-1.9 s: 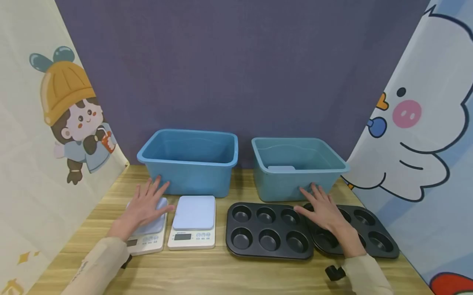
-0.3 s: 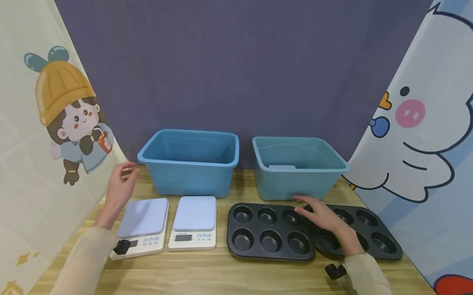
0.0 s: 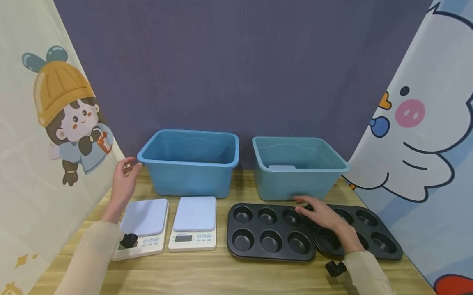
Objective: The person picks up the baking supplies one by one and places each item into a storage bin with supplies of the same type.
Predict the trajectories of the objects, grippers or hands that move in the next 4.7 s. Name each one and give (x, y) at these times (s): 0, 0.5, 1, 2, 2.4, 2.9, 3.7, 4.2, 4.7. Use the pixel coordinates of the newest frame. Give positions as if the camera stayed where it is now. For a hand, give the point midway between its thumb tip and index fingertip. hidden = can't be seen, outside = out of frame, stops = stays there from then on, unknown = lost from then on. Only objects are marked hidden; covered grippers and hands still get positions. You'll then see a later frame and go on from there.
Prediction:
black six-cup muffin pan: (271, 231) (271, 231) (271, 231) (271, 231) (271, 232) (272, 223) (268, 203) (260, 187) (252, 173)
left hand: (135, 161) (142, 157) (144, 155) (143, 155) stops
right hand: (298, 205) (298, 207) (298, 209) (293, 211) (293, 210) (297, 194) (302, 175) (297, 161) (290, 146)

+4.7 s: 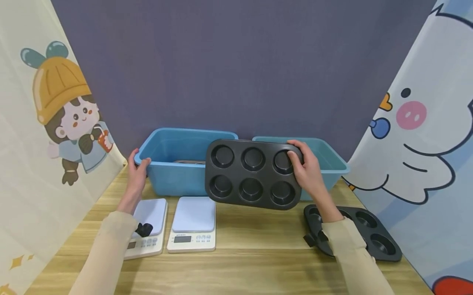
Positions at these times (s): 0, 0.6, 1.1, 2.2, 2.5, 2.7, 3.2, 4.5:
black six-cup muffin pan: (253, 174) (244, 157) (231, 145) (204, 129) (199, 129) (198, 131) (198, 136) (195, 155)
right hand: (291, 147) (283, 130) (268, 117) (240, 101) (233, 100) (230, 101) (224, 109) (216, 137)

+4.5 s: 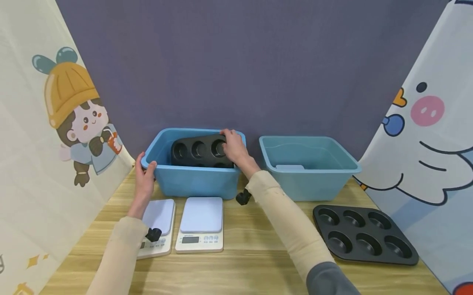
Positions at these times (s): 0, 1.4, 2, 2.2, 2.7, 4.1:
right hand: (223, 138) (235, 144) (243, 144) (247, 144) (254, 145) (290, 155)

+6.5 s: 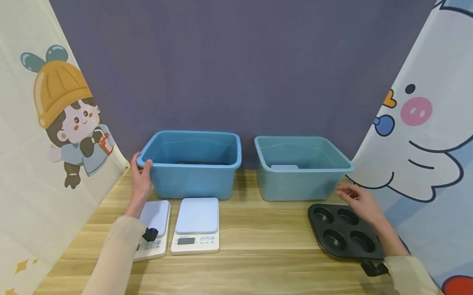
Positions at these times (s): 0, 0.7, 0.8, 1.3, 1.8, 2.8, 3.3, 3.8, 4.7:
black six-cup muffin pan: (356, 230) (356, 230) (356, 230) (356, 230) (356, 230) (346, 234) (341, 236) (327, 233) (318, 228)
right hand: (341, 192) (353, 199) (355, 200) (365, 203) (364, 207) (368, 216) (361, 216) (348, 214) (345, 198)

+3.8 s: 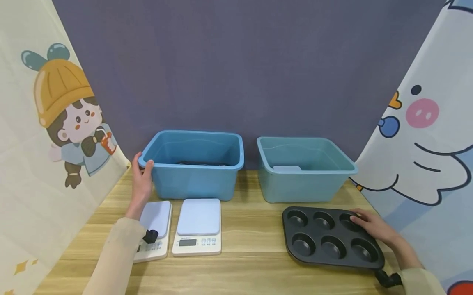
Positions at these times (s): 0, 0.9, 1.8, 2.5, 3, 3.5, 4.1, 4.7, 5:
black six-cup muffin pan: (330, 236) (321, 231) (309, 224) (298, 209) (293, 193) (288, 178) (271, 162) (254, 144) (247, 137)
right hand: (352, 216) (349, 201) (342, 193) (338, 182) (339, 167) (336, 150) (317, 130) (298, 110) (289, 104)

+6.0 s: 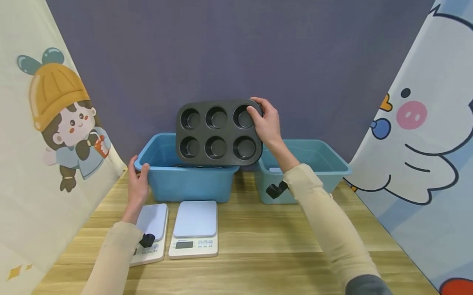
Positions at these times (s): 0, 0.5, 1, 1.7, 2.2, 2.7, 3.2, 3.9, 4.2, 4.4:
black six-cup muffin pan: (217, 133) (210, 136) (206, 142) (201, 157) (200, 160) stops
right hand: (251, 101) (238, 107) (230, 114) (223, 134) (223, 144) (221, 146) (220, 150) (221, 151) (221, 156) (221, 160)

